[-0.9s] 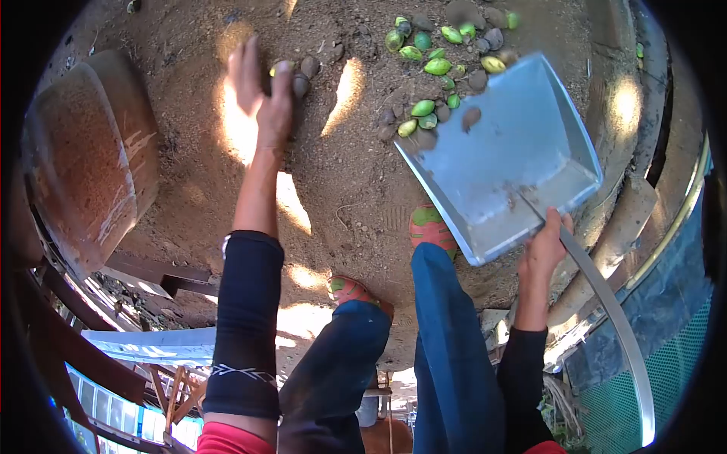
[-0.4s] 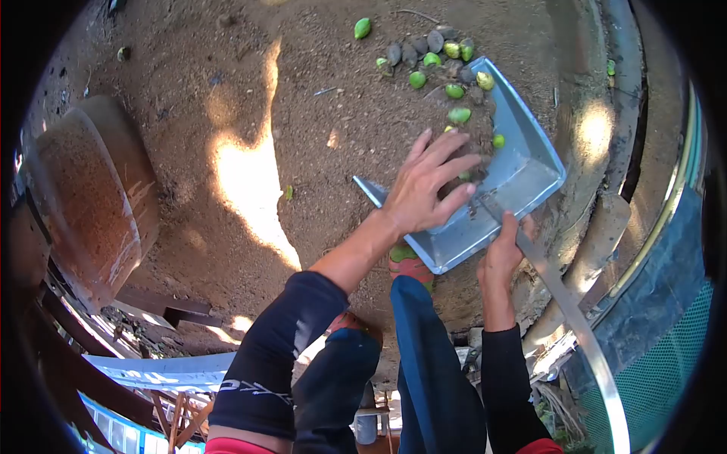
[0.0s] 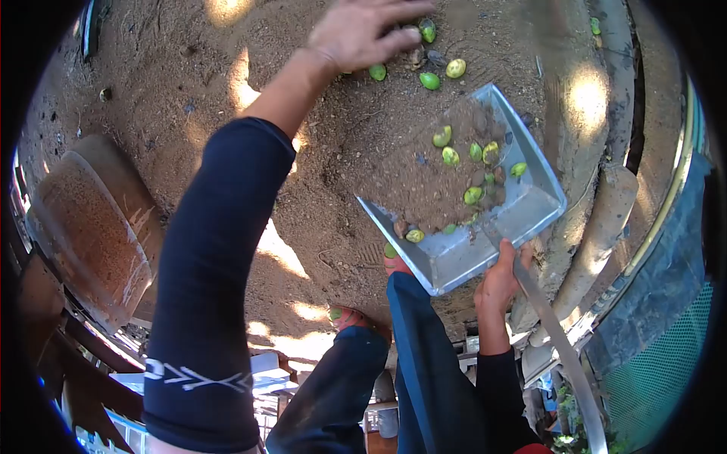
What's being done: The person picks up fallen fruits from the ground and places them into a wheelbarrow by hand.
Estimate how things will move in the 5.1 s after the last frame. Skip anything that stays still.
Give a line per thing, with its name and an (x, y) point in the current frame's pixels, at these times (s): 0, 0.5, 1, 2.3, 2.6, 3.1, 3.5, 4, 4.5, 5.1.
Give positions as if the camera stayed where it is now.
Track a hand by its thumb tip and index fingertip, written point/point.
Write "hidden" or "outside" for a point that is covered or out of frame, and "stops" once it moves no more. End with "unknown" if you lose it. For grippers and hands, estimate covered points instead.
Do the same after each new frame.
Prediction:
metal dustpan with long handle: (468, 199) (464, 185) (459, 248) (482, 190) (474, 185) (478, 184) (473, 185) (494, 249) outside outside
bunch of green and brown fruits: (418, 54) (458, 174) (456, 243) (475, 191) (470, 187) (475, 192) (478, 189) (498, 239) outside outside
left hand: (424, 43)/(429, 9) (432, 128)/(435, 89) (484, 113)/(480, 64) (461, 123)/(474, 73) (451, 17)/outside (132, 73)/(112, 64) (222, 97)/(221, 79) (336, 404)/(327, 389) outside outside
right hand: (507, 240)/(516, 233) (501, 234)/(511, 225) (487, 293)/(492, 287) (508, 234)/(515, 230) (505, 229)/(512, 230) (507, 227)/(515, 225) (506, 228)/(511, 224) (530, 305)/(536, 289) unknown

